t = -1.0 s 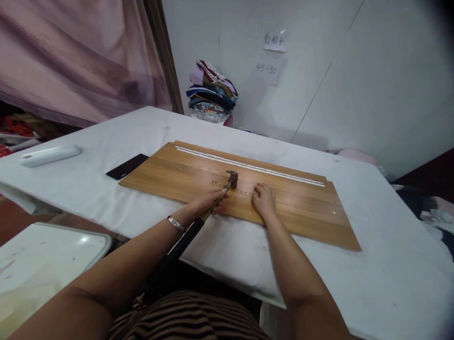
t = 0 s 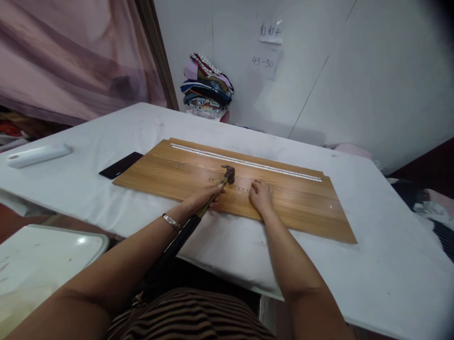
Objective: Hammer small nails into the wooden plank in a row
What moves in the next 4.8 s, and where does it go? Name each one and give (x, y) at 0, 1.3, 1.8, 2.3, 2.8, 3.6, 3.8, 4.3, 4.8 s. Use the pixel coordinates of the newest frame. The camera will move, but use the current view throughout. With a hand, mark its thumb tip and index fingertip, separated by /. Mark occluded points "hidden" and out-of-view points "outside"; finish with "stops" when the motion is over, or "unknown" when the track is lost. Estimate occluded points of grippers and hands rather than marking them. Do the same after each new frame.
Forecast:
claw hammer with yellow and black handle: (199, 215) (200, 215) (200, 216) (209, 211) (255, 206) (253, 217) stops
left hand: (225, 183)/(224, 193) (226, 184)/(224, 193) (226, 184)/(224, 193) (226, 175)/(227, 183) (248, 172)/(251, 182) (220, 204)/(218, 209) (219, 204)/(217, 208) (222, 202)/(223, 202) (223, 203)/(224, 201)
right hand: (253, 189)/(249, 185) (253, 189)/(249, 185) (253, 189)/(248, 185) (243, 185)/(240, 186) (246, 180)/(243, 186) (235, 198)/(236, 194) stops

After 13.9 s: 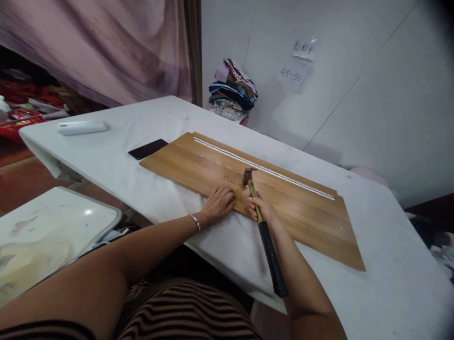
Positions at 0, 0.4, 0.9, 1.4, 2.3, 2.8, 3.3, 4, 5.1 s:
claw hammer with yellow and black handle: (262, 222) (262, 222) (262, 223) (261, 224) (261, 223) (261, 222) (263, 222) (270, 219) (279, 219)
small metal nail: hidden hidden hidden hidden hidden hidden hidden (204, 157) (251, 186)
left hand: (234, 200)/(236, 199) (235, 200)/(236, 199) (234, 200)/(235, 198) (235, 201)/(235, 200) (224, 190)/(226, 191) (199, 159)/(200, 162) (199, 160)/(198, 163) (202, 159)/(203, 160) (247, 184)/(247, 187)
right hand: (247, 199)/(251, 196) (247, 199)/(252, 197) (247, 199)/(250, 197) (246, 200)/(249, 197) (247, 199)/(250, 197) (248, 198)/(252, 197) (249, 198)/(252, 196) (257, 193)/(260, 192) (269, 190)/(270, 187)

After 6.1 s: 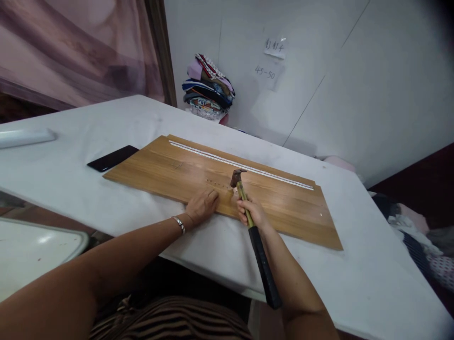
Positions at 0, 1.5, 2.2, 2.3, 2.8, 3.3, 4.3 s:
claw hammer with yellow and black handle: (253, 227) (243, 232) (233, 232) (234, 233) (234, 235) (233, 232) (227, 231)
left hand: (218, 198)/(216, 202) (221, 199)/(222, 202) (225, 214)/(222, 220) (225, 215)/(223, 221) (226, 212)/(220, 221) (226, 208)/(226, 212) (228, 217)/(236, 197)
right hand: (238, 202)/(241, 199) (234, 204)/(240, 202) (227, 204)/(232, 204) (227, 204)/(232, 205) (229, 204)/(234, 204) (227, 202)/(231, 203) (223, 200)/(231, 206)

